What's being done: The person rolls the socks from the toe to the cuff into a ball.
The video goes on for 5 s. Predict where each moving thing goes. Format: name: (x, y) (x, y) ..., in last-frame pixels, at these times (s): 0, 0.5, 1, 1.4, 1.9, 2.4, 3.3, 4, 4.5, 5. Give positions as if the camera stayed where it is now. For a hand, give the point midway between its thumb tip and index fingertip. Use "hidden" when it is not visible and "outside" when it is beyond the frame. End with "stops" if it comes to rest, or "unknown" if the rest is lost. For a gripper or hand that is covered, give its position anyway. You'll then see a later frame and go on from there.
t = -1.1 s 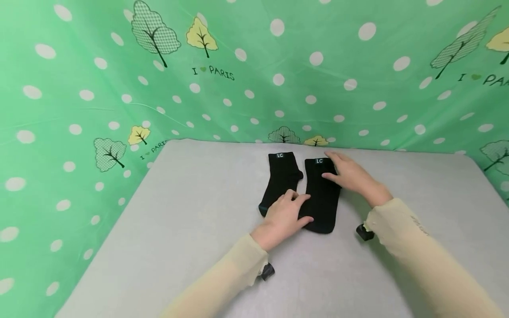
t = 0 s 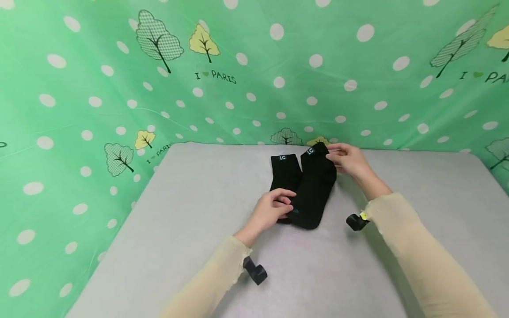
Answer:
black ankle sock: (313, 186) (287, 184) (286, 187) stops
black ankle sock: (284, 178) hidden hidden hidden hidden hidden (287, 191) stops
left hand: (292, 202) (266, 199) (264, 207) (264, 208) (264, 211) (266, 214) (265, 218) (267, 215) (273, 211) (274, 211)
right hand: (325, 149) (296, 147) (295, 158) (304, 162) (300, 186) (293, 209) (288, 224) (288, 219) (296, 212) (298, 211)

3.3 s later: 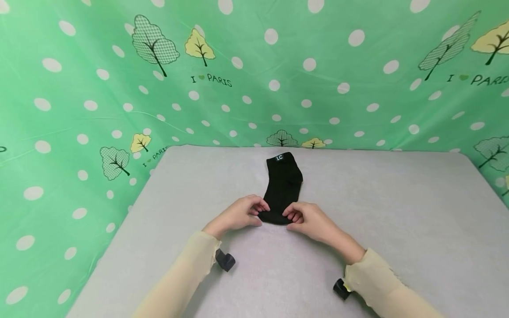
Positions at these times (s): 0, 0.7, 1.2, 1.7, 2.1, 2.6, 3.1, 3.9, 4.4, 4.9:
left hand: (262, 218) (264, 215) (270, 211) (270, 211) (270, 214) (271, 218) (269, 212) (268, 210) (267, 207) (269, 213)
right hand: (284, 224) (284, 219) (292, 212) (294, 210) (295, 214) (296, 218) (296, 214) (297, 209) (297, 207) (295, 212)

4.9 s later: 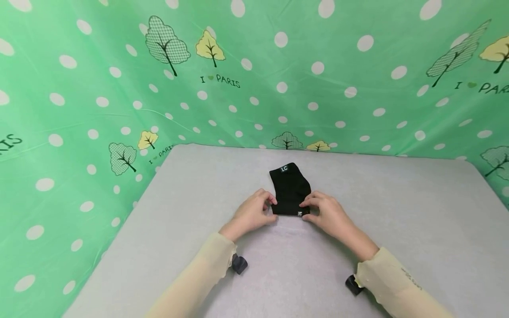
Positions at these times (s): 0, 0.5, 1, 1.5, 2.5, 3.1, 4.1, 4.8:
left hand: (273, 213) (274, 208) (274, 205) (274, 200) (277, 200) (279, 198) (276, 197) (278, 194)
right hand: (299, 213) (299, 210) (300, 209) (305, 200) (304, 195) (303, 201) (301, 199) (299, 193)

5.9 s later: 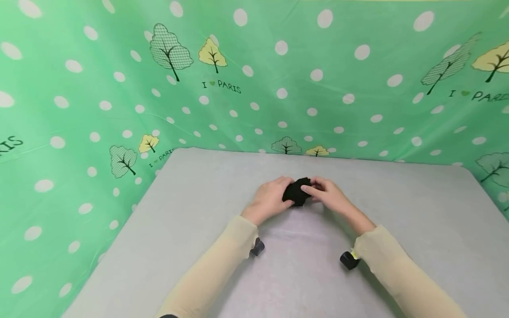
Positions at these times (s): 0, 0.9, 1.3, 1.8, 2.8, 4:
black ankle sock: (297, 192) (295, 186) (300, 188) (302, 195) (312, 206) (306, 200)
black ankle sock: (297, 192) (295, 186) (300, 188) (302, 195) (312, 206) (306, 200)
left hand: (292, 192) (287, 184) (296, 190) (299, 189) (310, 207) (305, 199)
right hand: (302, 189) (305, 187) (304, 186) (308, 188) (317, 193) unknown

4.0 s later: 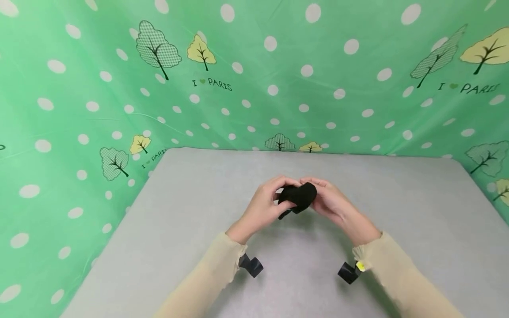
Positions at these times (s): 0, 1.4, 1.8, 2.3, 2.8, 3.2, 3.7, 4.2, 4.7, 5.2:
black ankle sock: (298, 197) (292, 188) (289, 182) (286, 189) (282, 183) (288, 183) (287, 194) (285, 193) (285, 189) (285, 186)
black ankle sock: (298, 197) (292, 188) (289, 182) (286, 189) (282, 183) (288, 183) (287, 194) (285, 193) (285, 189) (285, 186)
left hand: (298, 196) (290, 188) (285, 182) (277, 191) (280, 182) (280, 181) (286, 187) (281, 187) (285, 186) (285, 183)

